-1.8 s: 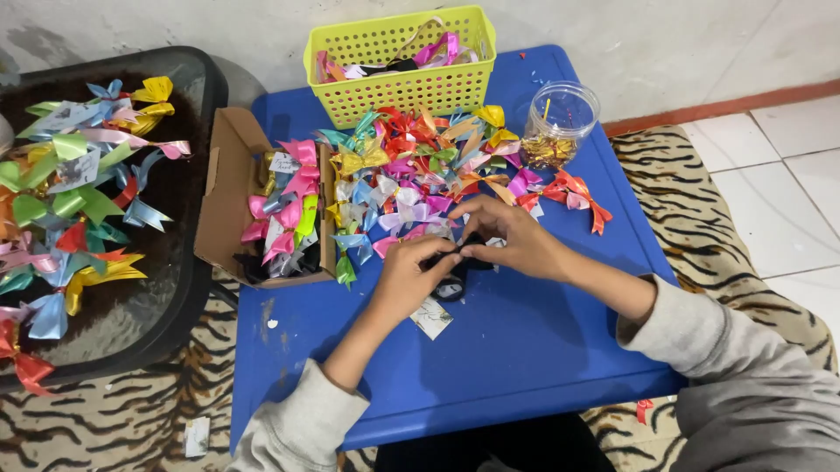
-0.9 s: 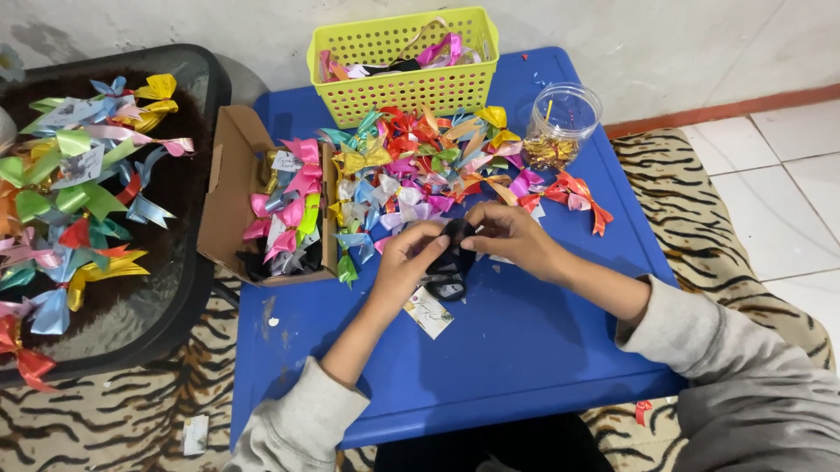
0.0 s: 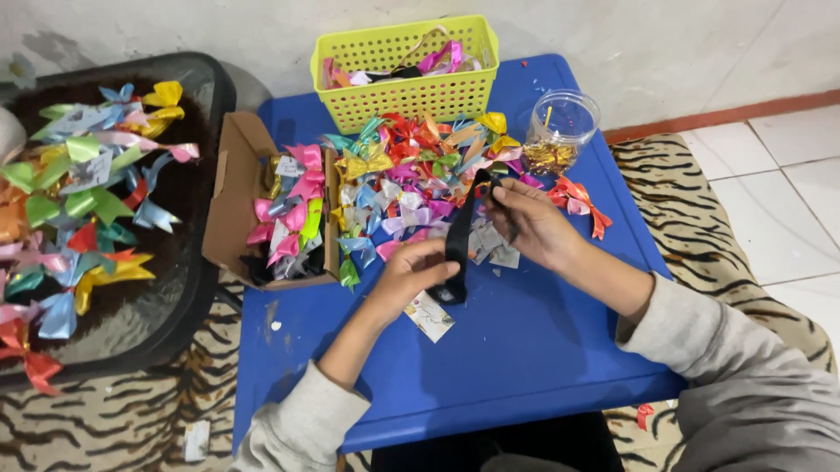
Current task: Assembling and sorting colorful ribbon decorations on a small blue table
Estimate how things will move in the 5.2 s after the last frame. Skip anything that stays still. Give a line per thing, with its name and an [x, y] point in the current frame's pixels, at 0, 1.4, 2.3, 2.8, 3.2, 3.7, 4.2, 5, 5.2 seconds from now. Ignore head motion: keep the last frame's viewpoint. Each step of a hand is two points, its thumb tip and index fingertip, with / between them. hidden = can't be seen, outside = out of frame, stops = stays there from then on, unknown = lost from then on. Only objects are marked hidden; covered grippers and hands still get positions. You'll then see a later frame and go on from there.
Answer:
black satin ribbon: [462, 229] [453, 223] [441, 222] [443, 226] [442, 225] [441, 225] [447, 230] [459, 255] [454, 258]
left hand: [463, 266]/[466, 252] [460, 257]/[453, 241] [447, 252]/[446, 237] [446, 244]/[440, 248] [448, 245]/[445, 246] [446, 248]/[443, 243] [453, 252]/[450, 248] [460, 259]/[457, 258] [455, 259]/[456, 256]
right hand: [496, 190]/[496, 192] [462, 238]/[472, 237] [465, 242]/[465, 239] [458, 253]/[462, 251] [460, 245]/[463, 247] [462, 244]/[464, 246] [470, 219]/[461, 235] [467, 238]/[462, 241] [462, 249]/[460, 248]

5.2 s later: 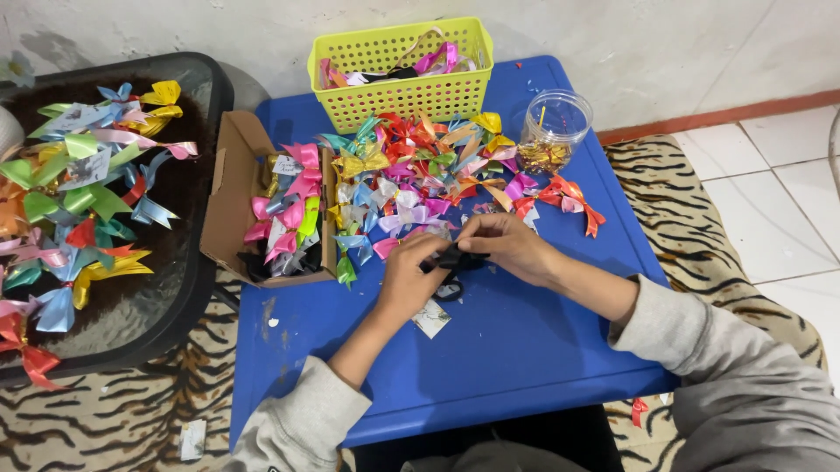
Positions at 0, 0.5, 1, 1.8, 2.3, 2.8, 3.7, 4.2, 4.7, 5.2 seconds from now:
left hand: [454, 257]/[454, 253] [455, 259]/[457, 251] [449, 263]/[454, 250] [453, 260]/[457, 247] [450, 253]/[452, 247] [456, 259]/[455, 251] [443, 239]/[441, 235] [449, 245]/[448, 239] [449, 247]/[449, 241] [444, 244]/[443, 239]
right hand: [460, 247]/[458, 246] [459, 252]/[460, 245] [463, 250]/[461, 243] [459, 252]/[456, 237] [463, 252]/[455, 236] [461, 255]/[453, 235] [455, 257]/[449, 220] [461, 243]/[456, 222] [462, 245]/[458, 222] [461, 236]/[455, 214]

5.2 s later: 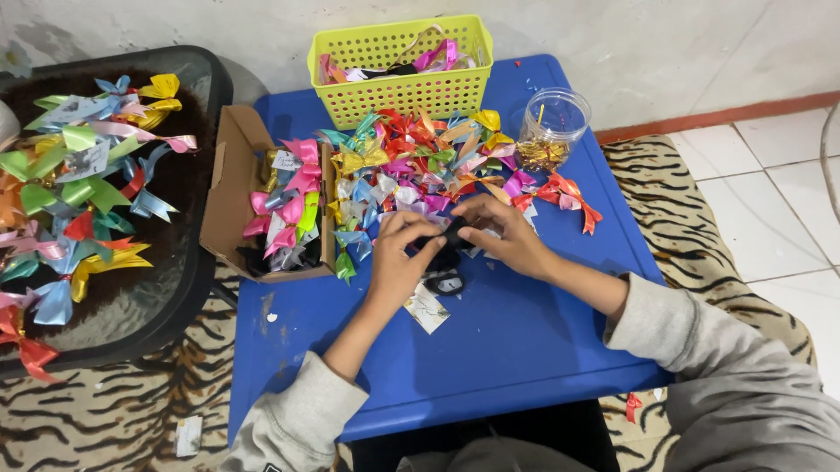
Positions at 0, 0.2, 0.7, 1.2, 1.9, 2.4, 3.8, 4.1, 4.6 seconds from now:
black satin ribbon: [449, 239] [445, 235] [445, 237] [445, 235] [445, 236] [449, 237] [450, 242] [451, 236] [464, 256]
left hand: [443, 241]/[441, 236] [436, 236]/[434, 231] [437, 237]/[434, 230] [437, 237]/[435, 230] [436, 238]/[435, 231] [442, 241]/[440, 233] [441, 239]/[439, 235] [443, 232]/[444, 226] [454, 254]/[455, 248]
right hand: [460, 233]/[454, 211] [460, 225]/[455, 204] [532, 106]/[549, 112] [534, 102]/[577, 127] [524, 112]/[577, 141] [547, 92]/[570, 105] [468, 255]/[479, 260] [473, 248]/[478, 247] [478, 237]/[471, 237]

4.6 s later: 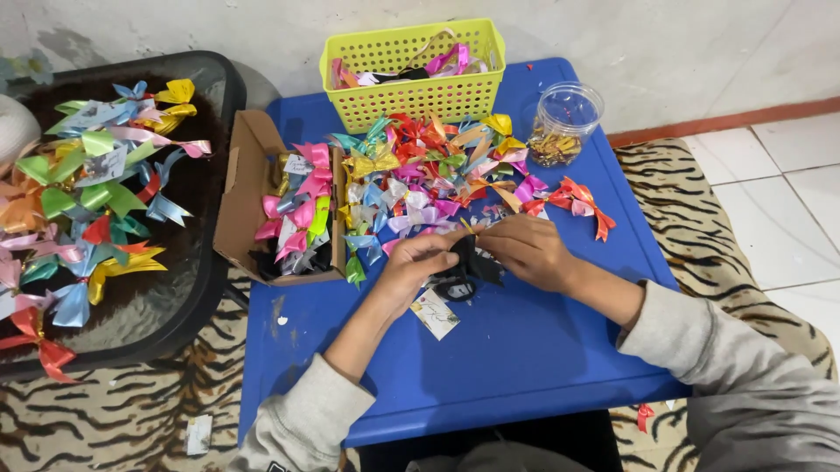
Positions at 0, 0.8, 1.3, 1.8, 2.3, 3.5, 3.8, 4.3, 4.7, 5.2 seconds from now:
black satin ribbon: [472, 258] [481, 268] [482, 272] [479, 263] [448, 225] [455, 242] [459, 244] [460, 248] stops
gold twist tie: [467, 227] [469, 226] [474, 233] [472, 229] [464, 245] [461, 252] stops
left hand: [462, 256]/[463, 250] [468, 270]/[466, 259] [473, 275]/[471, 263] [471, 264]/[467, 257] [432, 230]/[432, 226] [448, 243]/[443, 235] [448, 246]/[448, 238] [455, 252]/[455, 245] stops
right hand: [486, 240]/[480, 239] [477, 240]/[475, 236] [478, 243]/[475, 240] [477, 238]/[478, 235] [472, 248]/[469, 245] [470, 261]/[461, 206] [468, 260]/[465, 236] [466, 259]/[471, 254] [463, 258]/[471, 256] [466, 261]/[462, 233]

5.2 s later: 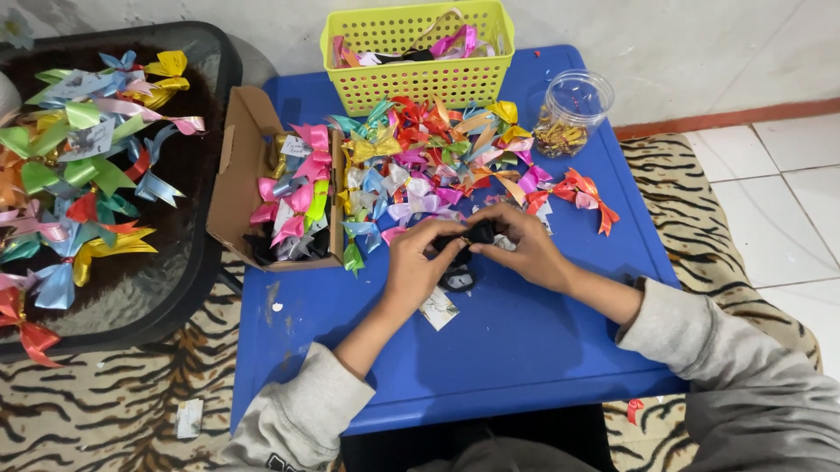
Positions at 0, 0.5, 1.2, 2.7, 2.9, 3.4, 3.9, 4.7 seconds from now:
black satin ribbon: [470, 237] [472, 237] [471, 237] [460, 255] stops
right hand: [473, 248]/[470, 219] [471, 249]/[470, 219] [472, 246]/[473, 216] [477, 238]/[466, 237] [474, 243]/[467, 238] [472, 245]/[474, 240] [473, 241]/[468, 241] [471, 238]/[467, 233]

